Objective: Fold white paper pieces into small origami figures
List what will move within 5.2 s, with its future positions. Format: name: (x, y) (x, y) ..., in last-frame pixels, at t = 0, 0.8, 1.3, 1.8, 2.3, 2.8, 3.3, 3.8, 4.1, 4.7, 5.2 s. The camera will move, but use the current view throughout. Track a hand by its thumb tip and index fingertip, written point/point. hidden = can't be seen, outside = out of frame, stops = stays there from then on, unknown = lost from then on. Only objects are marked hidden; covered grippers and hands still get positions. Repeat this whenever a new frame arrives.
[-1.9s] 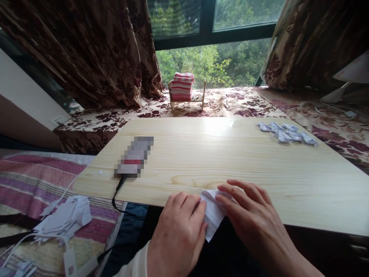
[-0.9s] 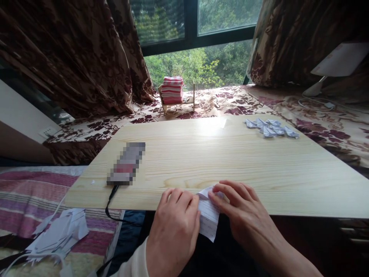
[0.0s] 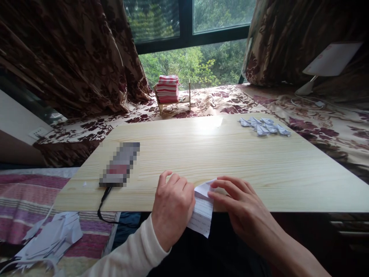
white lined paper piece: (202, 209) (207, 200) (206, 203) (207, 203) (198, 200) (191, 199) (186, 207) (186, 209) (186, 209) (186, 202) (185, 204)
left hand: (192, 188)/(194, 194) (201, 186)/(204, 189) (206, 185)/(207, 187) (202, 186)/(208, 186) (188, 184)/(192, 186) (186, 190)/(187, 185) (180, 191)/(183, 183) (180, 192)/(183, 188) (181, 193)/(184, 188) (181, 185)/(182, 188) (178, 201)/(184, 195)
right hand: (229, 199)/(207, 195) (228, 208)/(207, 202) (228, 208)/(206, 201) (228, 200)/(209, 191) (218, 202)/(205, 199) (199, 175)/(195, 178) (194, 188)/(190, 190) (196, 192)/(190, 195) (197, 194)/(190, 197) (196, 190)/(187, 192) (198, 195)/(190, 194)

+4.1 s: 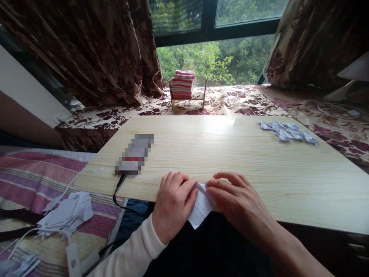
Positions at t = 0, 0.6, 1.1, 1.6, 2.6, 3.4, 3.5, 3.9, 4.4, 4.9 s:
white lined paper piece: (201, 205) (201, 198) (200, 200) (200, 200) (260, 130) (248, 164) (247, 166) (243, 181) (222, 179) (220, 196)
left hand: (196, 189)/(199, 184) (196, 181)/(197, 185) (193, 197)/(199, 191) (193, 199)/(199, 192) (243, 125)/(229, 140) (233, 149)/(225, 143) (234, 149)/(222, 140) (215, 143)/(229, 164) (203, 145)/(216, 162) (221, 170)/(227, 177)

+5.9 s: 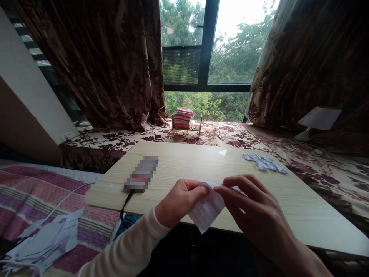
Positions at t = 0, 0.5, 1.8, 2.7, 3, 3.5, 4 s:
white lined paper piece: (208, 207) (208, 210) (210, 213) (224, 209) (225, 209) (227, 206) (228, 205)
left hand: (215, 188)/(217, 199) (217, 187)/(218, 200) (212, 183)/(212, 200) (211, 191)/(222, 193) (220, 192)/(228, 201) (223, 200)/(223, 207) (225, 201)/(230, 207)
right hand: (226, 195)/(211, 190) (223, 199)/(212, 194) (228, 201)/(215, 196) (225, 191)/(220, 198) (222, 196)/(219, 198) (230, 199)/(226, 186) (233, 196)/(235, 197)

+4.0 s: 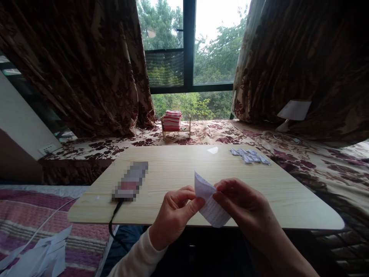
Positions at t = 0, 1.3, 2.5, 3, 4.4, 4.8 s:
white lined paper piece: (210, 202) (217, 179) (219, 181) (219, 183) (221, 188) (218, 188)
left hand: (207, 199)/(212, 204) (213, 181)/(218, 183) (206, 174)/(210, 182) (206, 173)/(209, 182) (221, 174)/(226, 181) (210, 167)/(212, 170)
right hand: (214, 193)/(216, 194) (222, 181)/(216, 182) (226, 175)/(217, 167) (217, 176)/(216, 180) (223, 179)/(224, 187) (222, 181)/(223, 188)

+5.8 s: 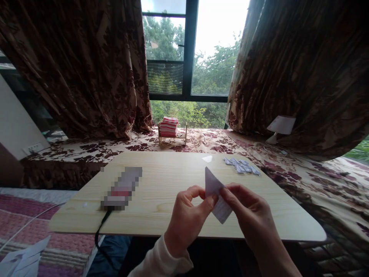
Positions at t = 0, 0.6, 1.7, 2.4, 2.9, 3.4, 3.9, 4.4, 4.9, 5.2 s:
white lined paper piece: (217, 195) (216, 202) (201, 223) (200, 217) (198, 216) (193, 215) (193, 216) (195, 214) (195, 207) (197, 208)
left hand: (219, 197)/(220, 205) (204, 201)/(209, 213) (196, 210)/(200, 224) (194, 204)/(197, 217) (190, 202)/(194, 212) (186, 198)/(188, 210) (187, 194)/(190, 210) (190, 194)/(194, 209) (189, 197)/(196, 199) (191, 200)/(199, 202)
right hand: (221, 189)/(219, 196) (220, 193)/(220, 199) (192, 204)/(196, 215) (197, 206)/(194, 210) (196, 203)/(195, 206) (195, 200)/(190, 202) (198, 201)/(186, 198) (202, 203)/(184, 197) (202, 192)/(194, 200) (198, 194)/(198, 205)

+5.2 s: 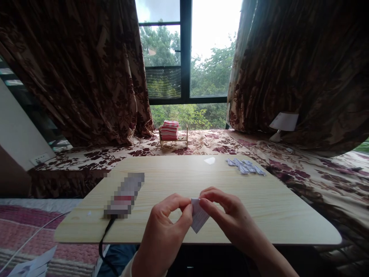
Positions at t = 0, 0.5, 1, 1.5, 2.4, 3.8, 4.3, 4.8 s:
white lined paper piece: (198, 214) (202, 210) (198, 210) (196, 216) (198, 219) (200, 227) (189, 231) (197, 229)
left hand: (192, 205)/(200, 207) (195, 217)/(192, 214) (192, 209)/(195, 215) (193, 215)/(198, 221) (196, 213)/(209, 211) (195, 219)/(203, 227) (185, 210)/(187, 212) (194, 208)/(196, 214)
right hand: (199, 199)/(200, 210) (210, 203)/(203, 200) (207, 209)/(202, 201) (206, 210)/(199, 206) (207, 210)/(205, 210) (204, 216)/(208, 224) (209, 195)/(200, 208) (202, 211)/(207, 222)

